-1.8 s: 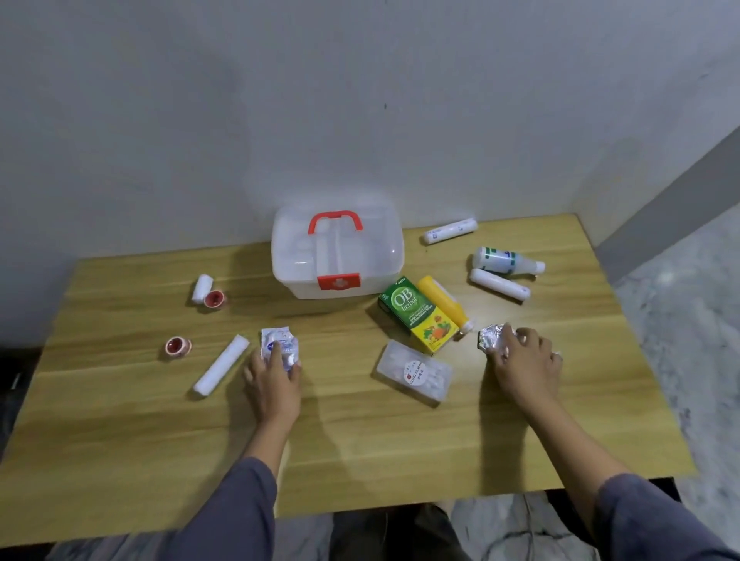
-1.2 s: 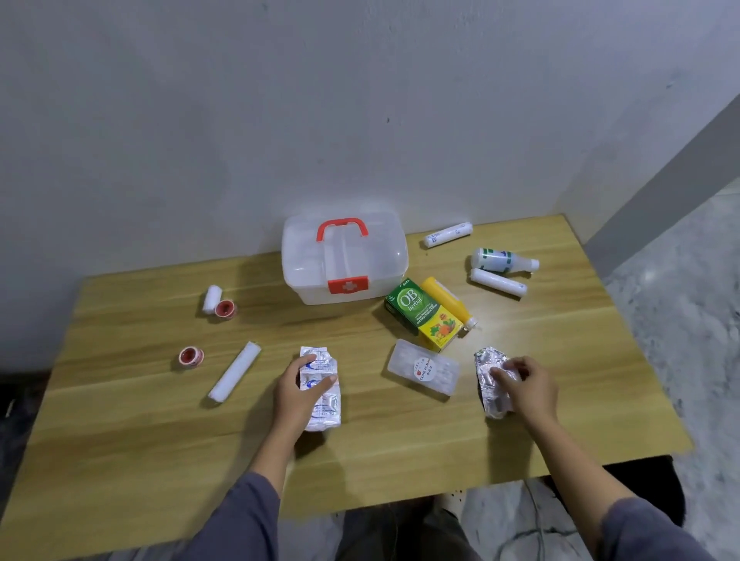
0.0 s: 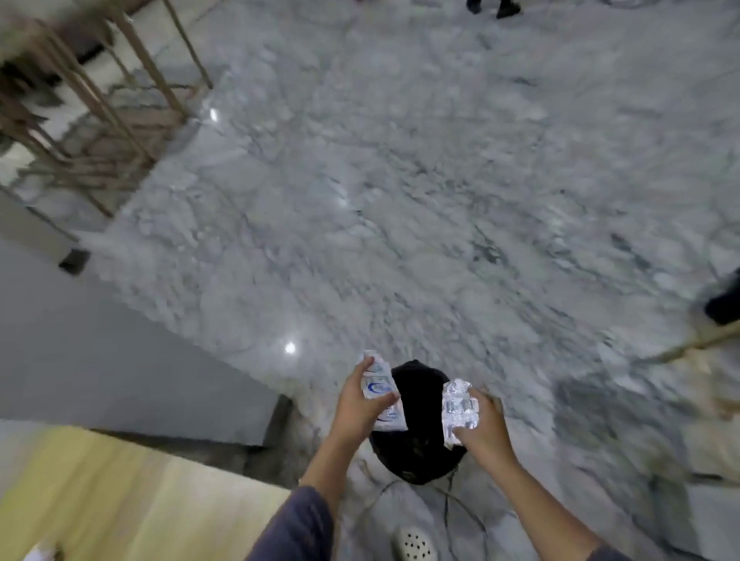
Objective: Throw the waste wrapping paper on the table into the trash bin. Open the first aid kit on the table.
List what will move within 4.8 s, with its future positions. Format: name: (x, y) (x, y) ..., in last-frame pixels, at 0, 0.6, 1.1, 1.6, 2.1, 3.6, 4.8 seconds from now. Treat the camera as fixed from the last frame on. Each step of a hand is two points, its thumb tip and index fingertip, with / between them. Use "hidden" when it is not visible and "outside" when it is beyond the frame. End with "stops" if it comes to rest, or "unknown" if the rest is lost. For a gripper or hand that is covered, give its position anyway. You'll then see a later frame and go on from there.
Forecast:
white and blue wrapper: (382, 391) (418, 405) hidden hidden hidden hidden hidden
silver foil wrapper: (459, 411) (431, 413) (421, 404) hidden hidden hidden hidden
left hand: (392, 403)/(374, 366) (421, 417)/(406, 397) (416, 403)/(387, 372) outside/(59, 544) outside outside outside
right hand: (460, 435)/(465, 395) (441, 424)/(449, 400) (440, 414)/(450, 379) (237, 536)/(251, 453) outside outside unknown

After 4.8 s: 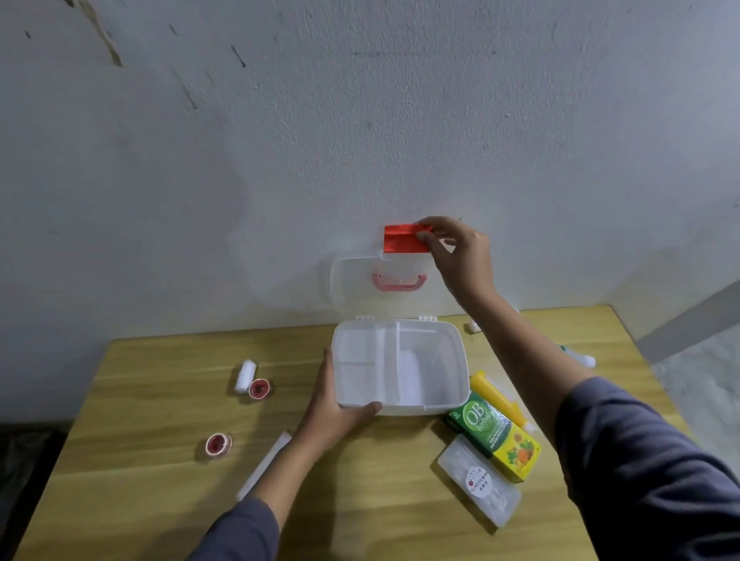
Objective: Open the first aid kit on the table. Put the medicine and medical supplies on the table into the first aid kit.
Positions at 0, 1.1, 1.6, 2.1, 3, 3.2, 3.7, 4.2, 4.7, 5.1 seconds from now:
clear first aid kit with red handle: (397, 341) (395, 359) stops
green and yellow medicine box: (494, 435) (494, 435) (488, 431) (457, 378) (422, 375) (417, 374) (415, 378) (408, 378) (413, 405) (413, 405)
clear plastic case with label: (479, 481) (479, 481) (479, 481) (479, 481) (479, 481) (479, 481) (479, 481) (479, 481) (479, 481) (514, 428)
left hand: (383, 401)/(349, 344) (384, 423)/(328, 360) stops
right hand: (423, 235)/(417, 229) (459, 284)/(469, 267) (486, 454)/(502, 411) (452, 390)/(462, 341) (424, 388)/(423, 336) (409, 393)/(411, 337) (408, 383)/(427, 361) (395, 380)/(411, 348) (470, 459)/(490, 432) (499, 445)/(525, 415)

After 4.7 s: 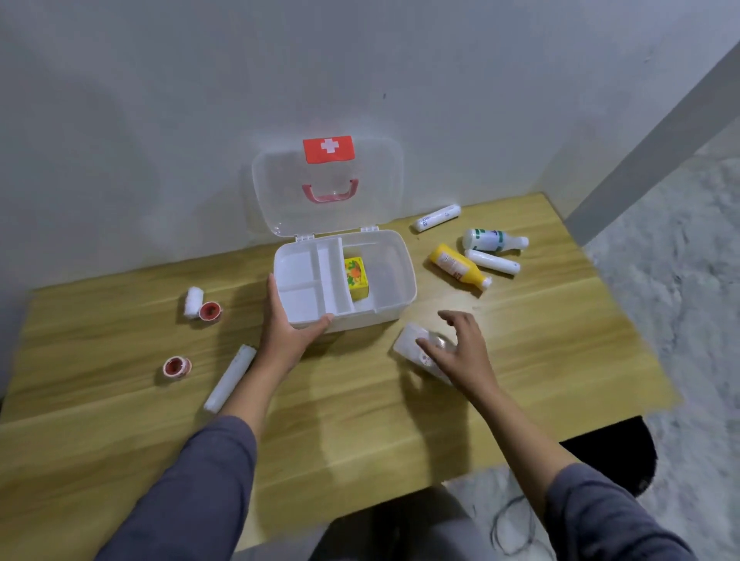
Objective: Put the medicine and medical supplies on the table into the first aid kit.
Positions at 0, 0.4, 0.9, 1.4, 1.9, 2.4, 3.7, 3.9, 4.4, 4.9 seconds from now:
clear plastic case with label: (423, 352) (456, 301) (367, 269) (356, 269) (356, 269) (355, 261) stops
yellow bottle with white cap: (459, 267) (459, 267) (459, 267) (459, 267) (459, 267) (459, 267) (361, 288) stops
right hand: (420, 336)/(437, 311) (444, 318)/(466, 290) (369, 285)/(365, 246) (359, 260)/(378, 234) (349, 263)/(359, 256) (440, 240)/(442, 227) (363, 288)/(363, 276) (350, 294)/(345, 270) (471, 245)/(474, 231) (466, 245)/(465, 224)

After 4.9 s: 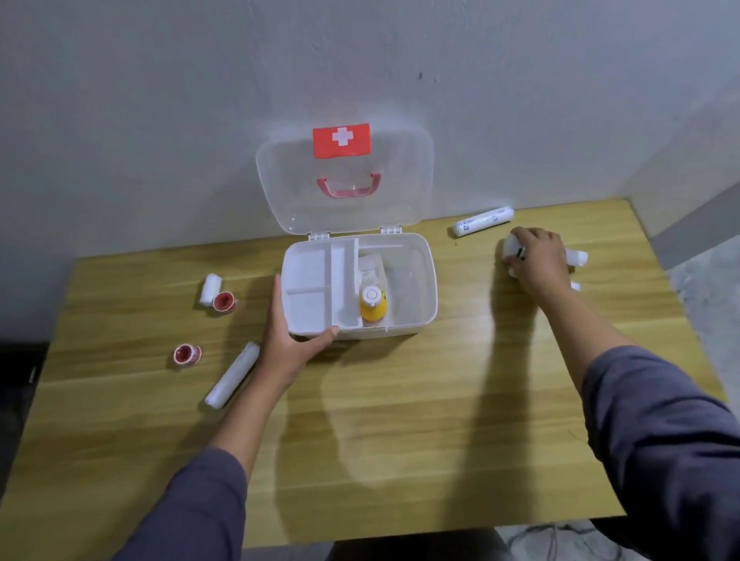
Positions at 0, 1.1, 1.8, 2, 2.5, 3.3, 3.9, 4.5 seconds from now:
white bottle with green label: (536, 251) (405, 296) (406, 304) stops
white wrapped bandage roll: (543, 280) (543, 280) (543, 280) (543, 280) (530, 278) (458, 237) (463, 241) (407, 259)
white wrapped bandage roll: (483, 221) (483, 221) (483, 221) (483, 221) (483, 221) (480, 228) (473, 225) (434, 256)
right hand: (512, 259)/(515, 233) (379, 311)/(394, 284) (401, 302)/(402, 288) (390, 309)/(393, 283) (526, 294)/(547, 269) (471, 246)/(467, 224) (450, 245)/(453, 232) (408, 264)/(416, 248)

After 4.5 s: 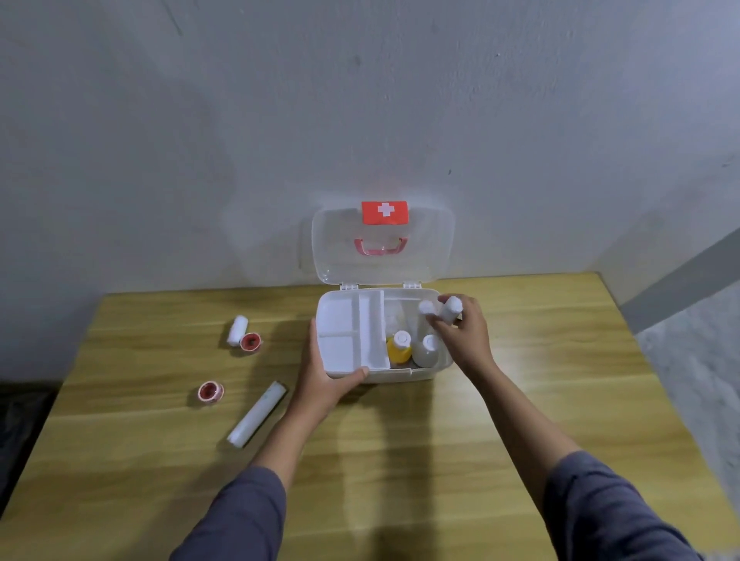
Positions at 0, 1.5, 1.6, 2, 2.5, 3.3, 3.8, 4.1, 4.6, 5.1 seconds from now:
white wrapped bandage roll: (429, 310) (408, 305) stops
white wrapped bandage roll: (451, 309) (426, 314) stops
red and white tape roll: (209, 392) hidden hidden hidden hidden (334, 313) stops
red and white tape roll: (251, 342) (251, 342) (251, 342) (272, 326) (299, 317) (349, 299) stops
long white gauze roll: (257, 414) (257, 414) (257, 414) (257, 414) (257, 414) (257, 414) (257, 414) (280, 363) (260, 317) (346, 314)
small white gauze roll: (237, 331) (237, 331) (237, 331) (237, 331) (237, 331) (237, 331) (237, 331) (237, 331) (242, 320) (263, 325)
left hand: (365, 370)/(325, 319) (275, 352)/(254, 320) (278, 348)/(261, 317) (278, 329)/(278, 314) (357, 308)/(365, 284) (335, 323)/(338, 311) (300, 411)/(286, 383) (283, 370)/(263, 347) (258, 335)/(247, 318) (344, 328)/(338, 310)
right hand: (429, 314)/(436, 301) (450, 324)/(445, 306) stops

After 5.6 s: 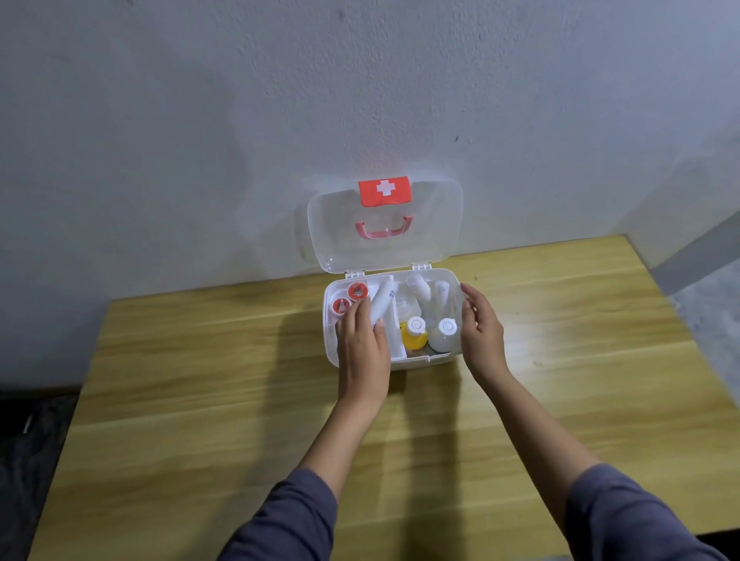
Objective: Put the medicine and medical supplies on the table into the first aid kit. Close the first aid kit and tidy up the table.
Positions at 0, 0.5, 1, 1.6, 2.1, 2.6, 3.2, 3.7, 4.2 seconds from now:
clear first aid kit with red handle: (391, 296) (391, 294) (391, 294) (395, 297) (395, 297) (401, 306) stops
small white gauze roll: (299, 331) (349, 344) stops
left hand: (375, 320)/(368, 295) (394, 322)/(378, 300) (394, 319)/(371, 289) (373, 356)/(331, 320) (371, 357)/(337, 318) (374, 347)/(332, 312) (372, 350)/(329, 313) (373, 349)/(332, 312) (383, 339)/(329, 294)
right hand: (468, 303)/(459, 285) (467, 301)/(457, 284) (466, 302)/(455, 284) (382, 215)/(378, 180) (383, 200)/(383, 186) (406, 345)/(401, 333) (409, 361)/(407, 333) (409, 348)/(409, 318) (443, 337)/(473, 294)

